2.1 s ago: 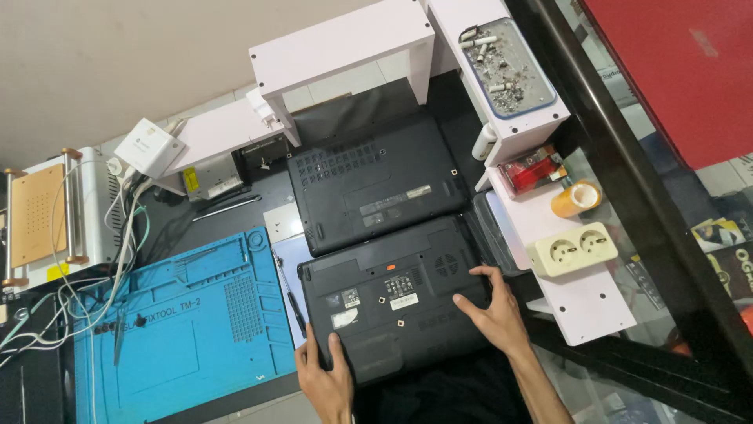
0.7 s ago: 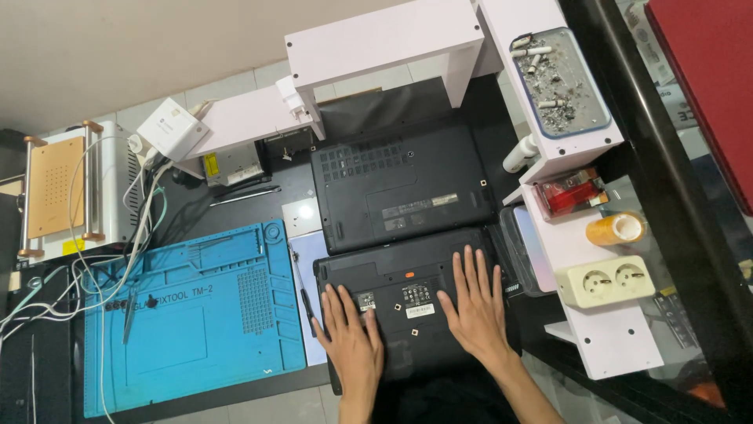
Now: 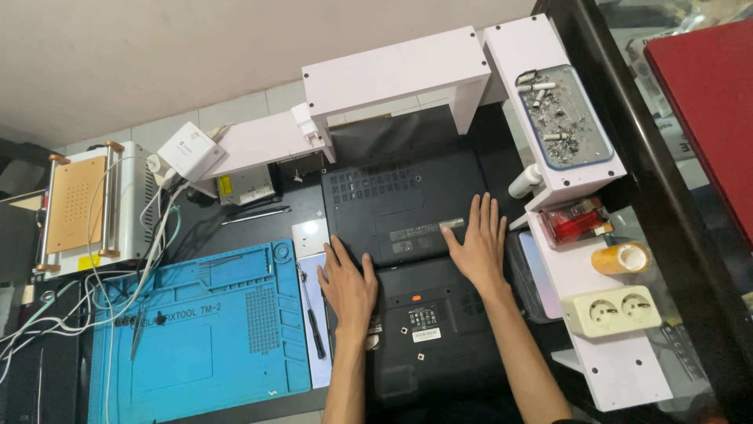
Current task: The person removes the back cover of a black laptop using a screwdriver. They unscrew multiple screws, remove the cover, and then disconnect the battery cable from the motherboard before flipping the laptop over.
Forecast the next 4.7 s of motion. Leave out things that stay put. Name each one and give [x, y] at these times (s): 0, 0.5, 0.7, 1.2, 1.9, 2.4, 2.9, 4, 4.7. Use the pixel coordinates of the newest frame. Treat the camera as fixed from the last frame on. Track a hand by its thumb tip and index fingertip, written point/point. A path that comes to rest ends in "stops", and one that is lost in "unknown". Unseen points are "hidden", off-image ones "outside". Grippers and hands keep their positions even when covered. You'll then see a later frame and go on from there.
black laptop with vent grid: [409, 207] [412, 206] [410, 208] [408, 211] [376, 242] [420, 247] [629, 270] outside outside
left hand: [365, 256]/[331, 238] [346, 235]/[323, 228] [346, 234]/[324, 229] [341, 236]/[322, 231] [294, 294]/[273, 285] [301, 308]/[275, 287] [443, 274]/[421, 237] outside outside
right hand: [444, 228]/[480, 195] [465, 196]/[490, 173] [467, 199]/[488, 171] [466, 203]/[485, 172] [467, 234]/[478, 191] [572, 280]/[608, 220] outside outside outside

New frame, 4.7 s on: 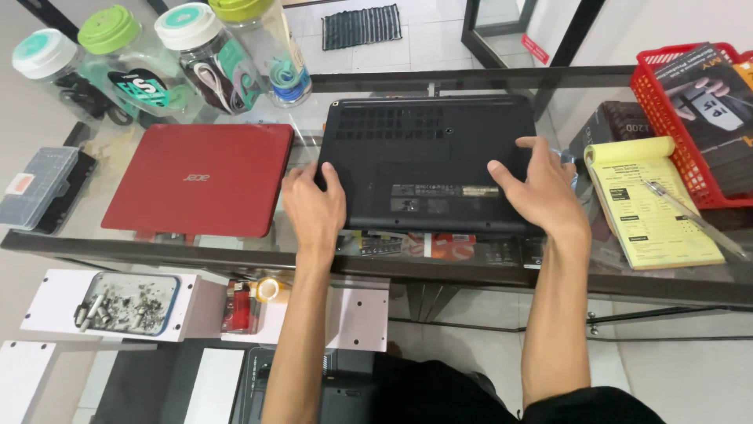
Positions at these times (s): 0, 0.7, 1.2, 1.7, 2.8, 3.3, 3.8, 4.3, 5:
black laptop with vent grid: [432, 164] [444, 182] [445, 189] [439, 228] hidden hidden hidden hidden hidden
black laptop with orange latch: [333, 393] [333, 393] [333, 393] [333, 393] outside outside outside outside outside
left hand: [327, 165]/[315, 162] [344, 176]/[333, 173] [346, 185]/[334, 183] [344, 303]/[330, 275] outside outside outside outside outside
right hand: [494, 169]/[524, 143] [492, 187]/[534, 165] [485, 199]/[530, 167] [424, 256]/[444, 211] outside/[316, 414] outside outside/[325, 421] outside/[304, 419] outside/[260, 401]

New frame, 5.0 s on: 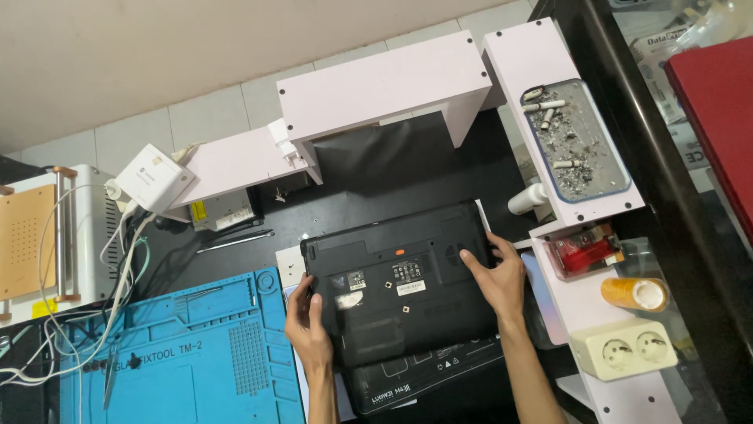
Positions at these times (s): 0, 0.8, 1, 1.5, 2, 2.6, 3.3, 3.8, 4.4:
left hand: [316, 295]/[309, 278] [362, 275]/[351, 257] [362, 276]/[354, 257] [380, 276]/[374, 251] [381, 275]/[375, 253] [380, 275]/[373, 249] [368, 246]/[386, 217] [366, 240]/[392, 211] [374, 243]/[395, 210]
right hand: [463, 254]/[490, 233] [397, 269]/[397, 252] [395, 269]/[399, 255] [394, 266]/[401, 253] [396, 264]/[402, 254] [397, 261]/[399, 250] stops

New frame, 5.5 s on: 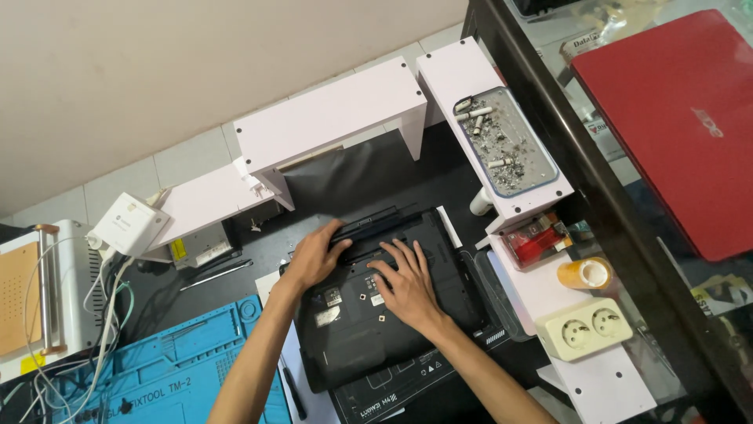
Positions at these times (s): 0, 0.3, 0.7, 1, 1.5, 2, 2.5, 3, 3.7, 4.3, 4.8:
black laptop with orange latch: [381, 297] [381, 297] [381, 297] [381, 297] [381, 297] [381, 297] [381, 297] [381, 297] [381, 297] [378, 295] [375, 282]
black laptop battery: [364, 227] [367, 212] [360, 177] [357, 168] [355, 166] [349, 168] stops
left hand: [349, 241]/[344, 227] [352, 219]/[346, 206] [346, 185]/[341, 167] [343, 175]/[340, 159] [350, 184]/[343, 155] [346, 191]/[346, 158] [364, 315]/[354, 285] [365, 351]/[360, 323] [376, 371]/[346, 336] [365, 379]/[303, 345] [357, 361]/[303, 329]
right hand: [375, 278]/[372, 265] [376, 277]/[373, 264] [376, 278]/[373, 264] [375, 277]/[372, 264] [376, 276]/[372, 264] [375, 279]/[371, 267] [373, 305]/[369, 270] [389, 331]/[384, 302] [415, 335]/[419, 293] [459, 307]/[466, 276] [459, 302]/[464, 273]

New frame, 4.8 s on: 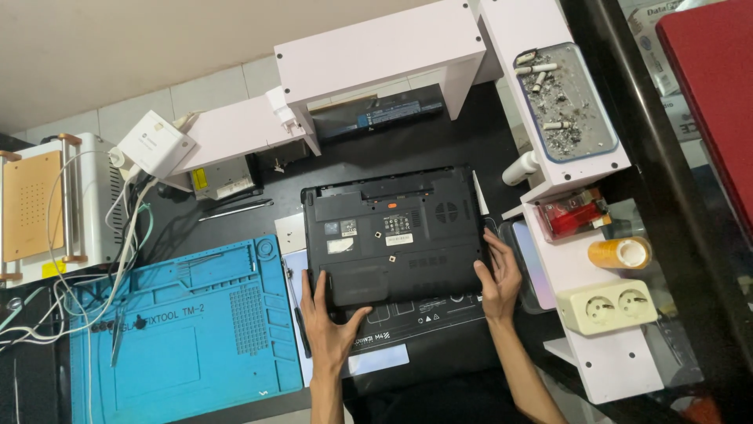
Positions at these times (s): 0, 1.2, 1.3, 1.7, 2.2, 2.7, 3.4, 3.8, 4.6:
black-handled screwdriver: [298, 320] [298, 320] [298, 320] [298, 320] [290, 309] [307, 298] [343, 262] [369, 254] [391, 226]
left hand: [370, 311]/[320, 273] [366, 306]/[319, 272] [366, 306]/[319, 272] [364, 310]/[319, 276] [296, 324]/[287, 323] [311, 297]/[305, 295] [343, 259]/[342, 260] [372, 253]/[368, 246] [382, 242]/[385, 232]
right hand: [477, 266]/[487, 238] [481, 258]/[485, 232] [482, 258]/[486, 232] [472, 255]/[482, 234] [397, 275]/[397, 250] [393, 297]/[396, 250] [392, 296]/[397, 248] [393, 300]/[396, 246] [392, 299]/[397, 242]

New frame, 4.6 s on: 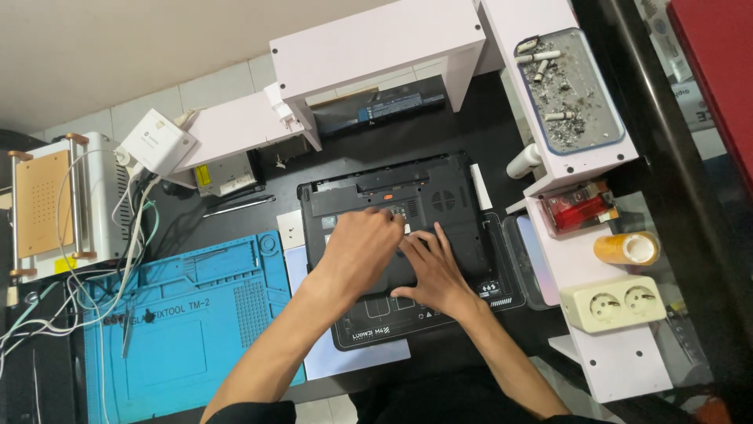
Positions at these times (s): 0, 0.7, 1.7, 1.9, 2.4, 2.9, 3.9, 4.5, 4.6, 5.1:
black-handled screwdriver: [389, 224] [388, 230] [388, 225] [389, 225] [388, 226] [379, 234] [305, 271] [288, 301] stops
small screw with white square tab: [391, 252] [391, 252] hidden hidden hidden [389, 249] [390, 246] [293, 224] stops
left hand: [381, 240]/[385, 230] [374, 244]/[373, 244] [376, 248]/[377, 236] [378, 246]/[379, 233] [379, 244]/[378, 227] [365, 257]/[369, 237] [300, 279]/[300, 286] [285, 315]/[295, 315] stops
right hand: [394, 297]/[399, 239] [395, 300]/[397, 236] [394, 299]/[397, 238] [393, 298]/[396, 238] [394, 297]/[397, 235] [392, 267]/[393, 243] [394, 250]/[391, 248] [296, 230]/[292, 225] [292, 218]/[288, 214] [292, 206]/[286, 202]

